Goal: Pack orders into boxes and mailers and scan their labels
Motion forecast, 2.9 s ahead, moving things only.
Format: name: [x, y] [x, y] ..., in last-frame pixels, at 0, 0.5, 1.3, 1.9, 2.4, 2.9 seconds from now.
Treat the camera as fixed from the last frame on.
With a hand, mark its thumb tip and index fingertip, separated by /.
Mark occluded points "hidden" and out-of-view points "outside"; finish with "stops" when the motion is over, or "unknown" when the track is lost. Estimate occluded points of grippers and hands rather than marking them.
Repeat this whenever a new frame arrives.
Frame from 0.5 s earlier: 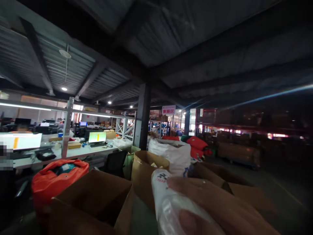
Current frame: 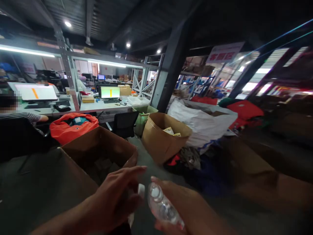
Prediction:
clear water bottle with red and white label: [165, 210] [164, 140] [158, 110] [150, 105] stops
white bottle cap: [141, 191] [159, 130] [156, 105] [148, 102] [147, 101] hidden
left hand: [141, 200]/[146, 171] [162, 128]/[163, 129] [156, 104]/[156, 103] [148, 100]/[147, 103] stops
right hand: [161, 221]/[151, 177] [165, 143]/[159, 136] [159, 111]/[154, 110] [151, 106]/[148, 105] [149, 107]/[146, 105] [151, 105]/[147, 104]

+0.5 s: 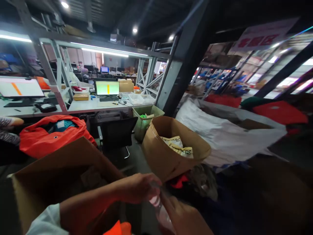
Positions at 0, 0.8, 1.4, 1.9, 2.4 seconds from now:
clear water bottle with red and white label: [164, 214] [161, 121] [152, 109] [151, 109] [153, 107]
white bottle cap: [154, 194] [158, 114] [150, 105] [149, 102] hidden
left hand: [159, 192]/[162, 188] [158, 112]/[158, 111] [149, 103]/[148, 106] [150, 101]/[149, 102] [151, 102]/[149, 104]
right hand: [165, 220]/[154, 196] [163, 124]/[155, 121] [153, 110]/[149, 109] [152, 111]/[147, 108] [154, 107]/[149, 106]

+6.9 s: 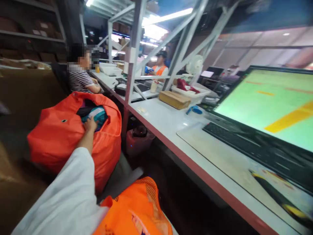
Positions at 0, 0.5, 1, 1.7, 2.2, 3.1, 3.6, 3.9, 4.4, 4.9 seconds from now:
teal plastic mailer: [97, 116] [153, 136] [225, 162] [227, 162] [228, 162] [221, 164] [227, 160] [214, 135] [203, 147] [212, 143]
black and yellow utility knife: [279, 198] [279, 198] [279, 198] [279, 198] [279, 198] [279, 198] [287, 199] [300, 192] [274, 170] outside

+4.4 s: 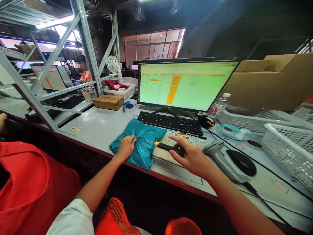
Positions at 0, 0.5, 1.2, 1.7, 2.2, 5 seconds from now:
teal plastic mailer: [139, 142] [139, 139] [143, 152] [147, 145] [137, 147] hidden
black and yellow utility knife: [169, 148] [190, 133] [193, 159] stops
left hand: [136, 139]/[136, 141] [137, 145]/[139, 147] [144, 137]/[145, 143] [137, 119]/[136, 125] [124, 115]/[123, 119] [154, 167]/[156, 143]
right hand: [171, 150]/[167, 137] [185, 138]/[186, 127] [142, 155]/[143, 140] [143, 159]/[143, 146] [138, 179]/[138, 165] [223, 158]/[221, 147]

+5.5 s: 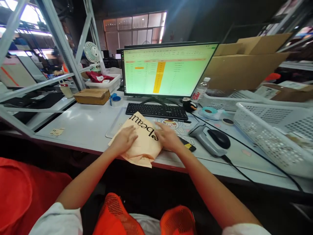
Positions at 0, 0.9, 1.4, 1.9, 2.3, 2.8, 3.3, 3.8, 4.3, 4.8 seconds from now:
gray barcode scanner: [206, 139] [206, 139] [206, 139] [206, 139] [206, 139] [206, 139] [206, 139] [206, 139] [206, 139] [197, 131]
black and yellow utility knife: [187, 144] [183, 130] [178, 141] stops
beige mailer with black lettering: [138, 139] [136, 138] [135, 139] [133, 153] [140, 160] hidden hidden hidden hidden hidden
white and pale yellow product bag: hidden hidden hidden [126, 137] [133, 141] [128, 112] [136, 125] [136, 126] [142, 142] [138, 139]
left hand: [137, 135]/[136, 129] [128, 131]/[127, 137] [137, 129]/[136, 133] [115, 115]/[116, 113] [133, 142]/[132, 135] [115, 112]/[111, 108] [131, 130]/[119, 117] [117, 126]/[118, 123] [148, 136]/[150, 129] [163, 156]/[163, 150]
right hand: [158, 130]/[156, 123] [178, 134]/[177, 128] [135, 145]/[136, 137] [147, 161]/[151, 164] [150, 162]/[154, 153] unknown

